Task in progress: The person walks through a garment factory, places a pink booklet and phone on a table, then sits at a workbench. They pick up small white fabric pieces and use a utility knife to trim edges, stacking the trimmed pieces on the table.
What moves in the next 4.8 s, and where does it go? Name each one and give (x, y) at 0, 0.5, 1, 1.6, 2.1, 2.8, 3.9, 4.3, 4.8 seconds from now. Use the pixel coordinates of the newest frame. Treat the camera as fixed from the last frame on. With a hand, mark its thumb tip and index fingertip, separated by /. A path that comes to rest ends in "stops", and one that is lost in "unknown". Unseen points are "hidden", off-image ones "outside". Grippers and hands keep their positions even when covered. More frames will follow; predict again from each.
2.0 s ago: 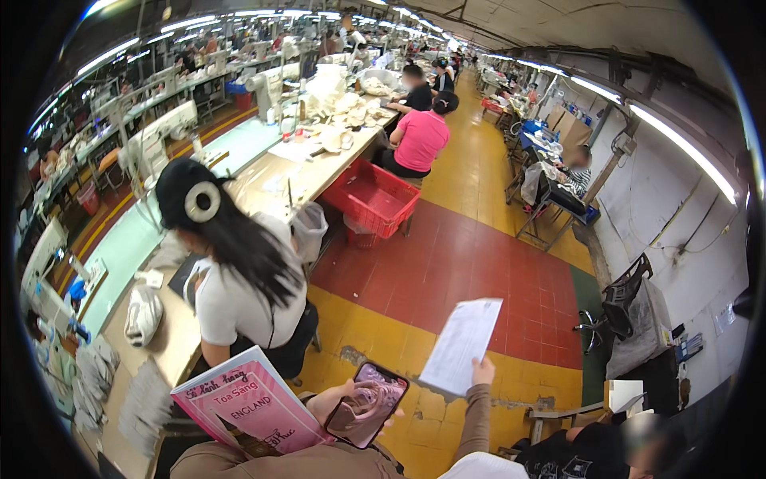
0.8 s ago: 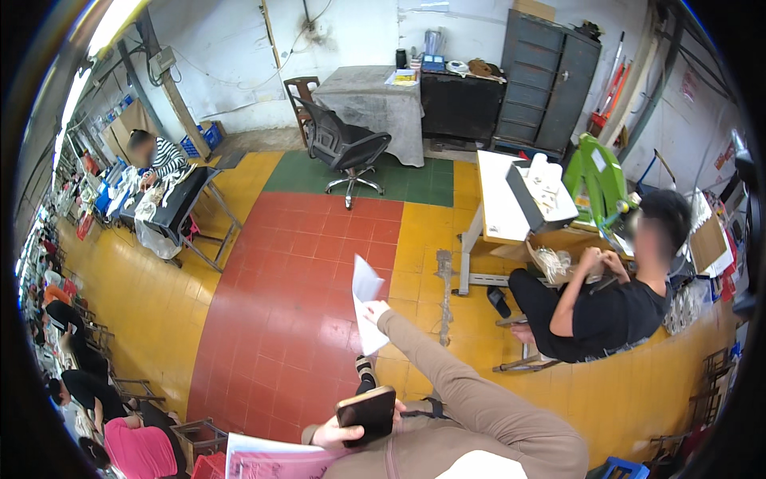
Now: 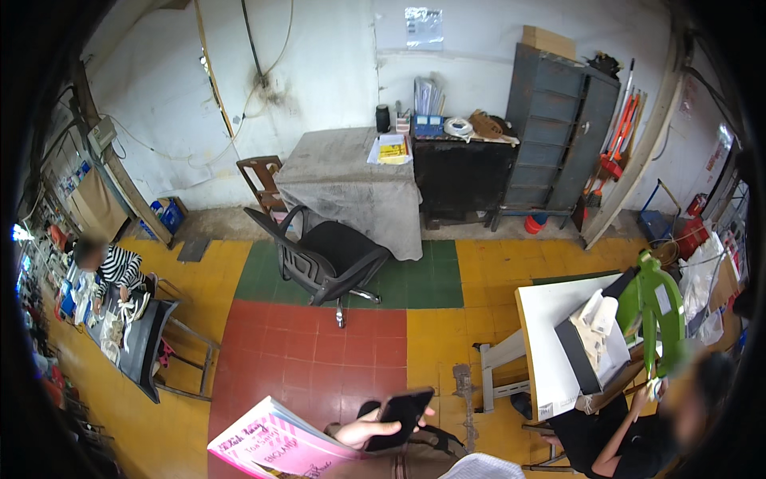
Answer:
pink booklet: (275, 445) (300, 252) (349, 170) (341, 162) (355, 144) (342, 147) stops
black smartphone: (399, 419) (381, 168) (405, 114) (357, 105) (327, 148) (334, 155) (343, 148) stops
printed white paper sheet: (387, 329) (378, 226) (377, 177) (340, 147) (356, 135) (392, 150) (424, 147) stops
left hand: (401, 424)/(423, 405) (379, 206)/(401, 210) (400, 143)/(417, 151) (351, 126)/(358, 133) (319, 164)/(324, 167) (327, 171)/(332, 175) (400, 165)/(396, 167) (397, 146)/(396, 149) (388, 168)/(379, 175)
right hand: (497, 414)/(500, 412) (400, 245)/(400, 232) (423, 194)/(417, 189) (372, 149)/(367, 158) (361, 138)/(362, 142) (402, 148)/(400, 149) (437, 148)/(434, 144) stops

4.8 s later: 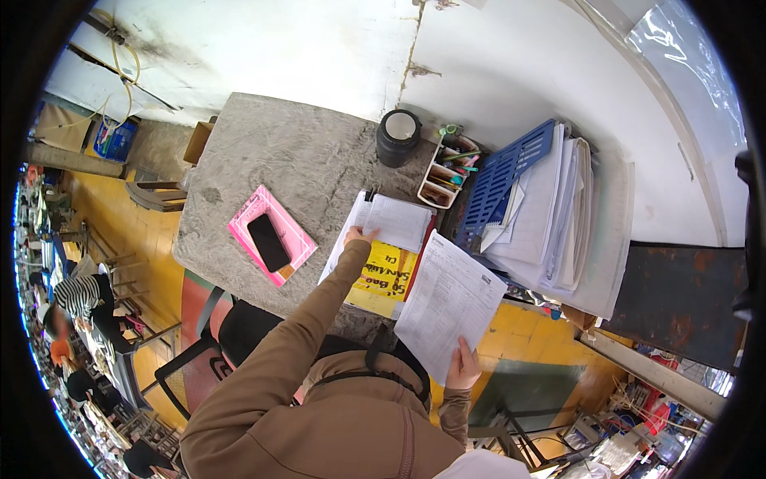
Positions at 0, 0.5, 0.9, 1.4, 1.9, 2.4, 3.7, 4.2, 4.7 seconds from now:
printed white paper sheet: (448, 307) (428, 290) (386, 274) (379, 246) hidden hidden (386, 232) stops
yellow notebook bundled with a small white notepad: (388, 260) (367, 251) (284, 211) stops
left hand: (378, 231)/(359, 229) (351, 224)/(339, 218) (265, 198)/(243, 182) (390, 256)/(390, 230) unknown
right hand: (459, 351)/(461, 338) (448, 335)/(447, 319) (416, 301)/(415, 281) (414, 267)/(414, 251) (369, 198)/(372, 197) (364, 201)/(371, 192) (362, 195)/(370, 191) (432, 217)/(440, 210) (427, 214)/(437, 212)

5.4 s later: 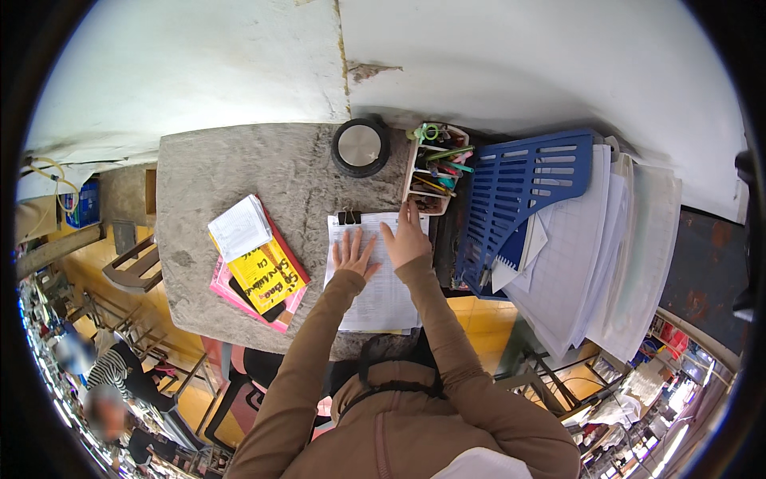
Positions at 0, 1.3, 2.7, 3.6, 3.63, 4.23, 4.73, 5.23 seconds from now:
pink booklet: (249, 295) (249, 295) (249, 295) (264, 287) (263, 290) (321, 368) (408, 455) outside
black smartphone: (257, 304) (257, 304) (257, 270) (265, 276) (265, 276) (315, 335) (396, 403) (391, 445)
yellow notebook bundled with a small white notepad: (259, 257) (264, 247) (374, 279) (374, 279) (374, 279) hidden hidden hidden
left hand: (379, 267)/(373, 238) (248, 230)/(226, 226) (277, 271)/(249, 285) (278, 280)/(269, 278) (277, 280)/(268, 275) (329, 338)/(322, 330) (413, 400)/(399, 391) (407, 435)/(392, 429)
right hand: (384, 226)/(405, 207) (416, 333)/(413, 313) (418, 329)/(414, 308) (407, 342)/(404, 323) (406, 342)/(403, 323) (420, 347)/(410, 321) (422, 394)/(399, 383) (386, 450)/(379, 443)

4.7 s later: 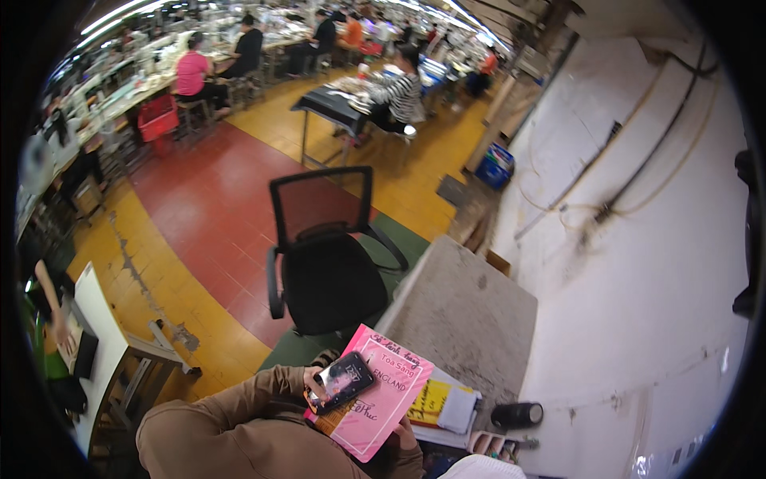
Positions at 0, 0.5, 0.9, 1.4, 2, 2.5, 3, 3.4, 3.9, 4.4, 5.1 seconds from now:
pink booklet: (373, 393) (267, 315) (204, 219) (216, 145) (216, 66) (265, 58) (285, 61) (305, 82) (328, 75) (354, 54) (381, 54)
black smartphone: (340, 382) (283, 342) (202, 266) (175, 200) (204, 137) (245, 82) (253, 71) (264, 73) (281, 73) (310, 52) (348, 44)
left hand: (325, 395)/(336, 386) (277, 363)/(287, 351) (193, 284)/(202, 276) (164, 204)/(160, 193) (198, 130)/(206, 131) (247, 78)/(254, 83) (257, 65)/(261, 71) (272, 69)/(273, 75) (293, 69)/(291, 76) (317, 51)/(317, 57) (358, 44)/(355, 49)
right hand: (401, 421)/(388, 401) (317, 351)/(320, 345) (261, 265)/(270, 260) (258, 183)/(260, 182) (241, 98)/(241, 98) (275, 86)/(278, 88) (290, 88)/(293, 91) (309, 99)/(311, 104) (327, 92)/(328, 96) (353, 70)/(355, 73) (380, 67)/(381, 70)

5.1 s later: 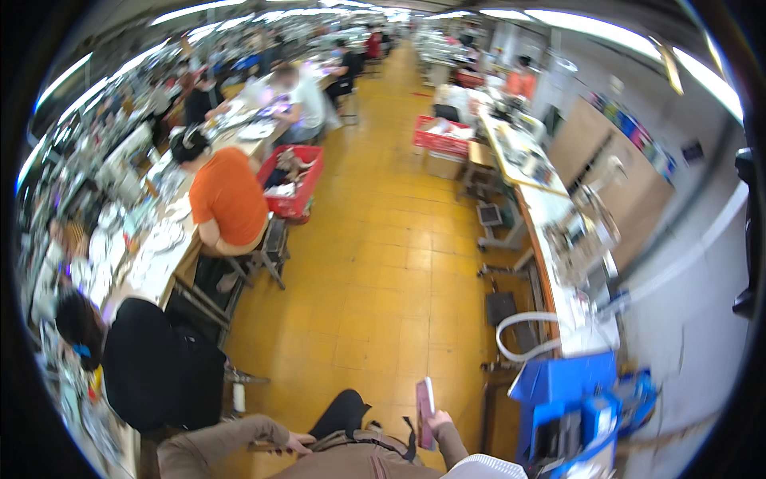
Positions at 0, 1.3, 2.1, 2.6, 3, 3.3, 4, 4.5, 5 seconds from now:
pink booklet: (425, 413) (415, 149) (415, 104) (398, 77) (408, 83) (399, 63) (397, 56) (381, 45) (360, 41)
black smartphone: (273, 447) (338, 188) (350, 121) (353, 103) (359, 96) (368, 83) (368, 72) hidden hidden
left hand: (313, 456)/(313, 445) (350, 181)/(353, 181) (356, 118)/(357, 123) (360, 102)/(360, 105) (365, 95)/(365, 97) (374, 80)/(372, 86) (373, 69)/(371, 75) (368, 62)/(369, 65) (360, 60)/(360, 63)
right hand: (427, 420)/(432, 419) (422, 176)/(426, 180) (422, 127)/(425, 131) (407, 94)/(409, 94) (418, 101)/(420, 102) (406, 77)/(407, 78) (404, 67)/(406, 69) (386, 55)/(385, 55) (361, 49)/(361, 50)

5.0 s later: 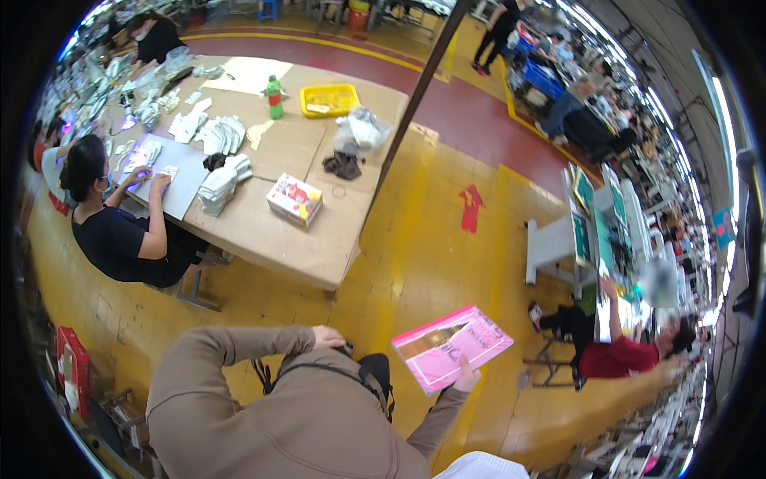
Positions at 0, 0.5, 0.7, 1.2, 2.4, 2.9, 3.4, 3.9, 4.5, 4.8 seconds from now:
pink booklet: (451, 348) (501, 243) (520, 198) (485, 129) (389, 72) (402, 46) stops
clear plastic bag of thread spools: (360, 132) (360, 132) (360, 132) (360, 132) (370, 119) (383, 116) (386, 82) (389, 58) (381, 73) (365, 103)
left hand: (340, 343)/(342, 344) (375, 285)/(374, 292) (411, 263)/(411, 269) (427, 205)/(423, 206) (387, 120)/(380, 114) (399, 120)/(386, 114) (406, 56)/(403, 50) (386, 81)/(380, 89) (381, 89)/(365, 92) (365, 116)/(344, 130)
right hand: (464, 355)/(465, 350) (496, 264)/(494, 261) (506, 226)/(504, 224) (481, 159)/(477, 158) (391, 111)/(387, 118) (381, 103)/(380, 105) (389, 80)/(359, 74) (386, 59)/(366, 60) (390, 52)/(371, 49) (376, 84)/(360, 83)

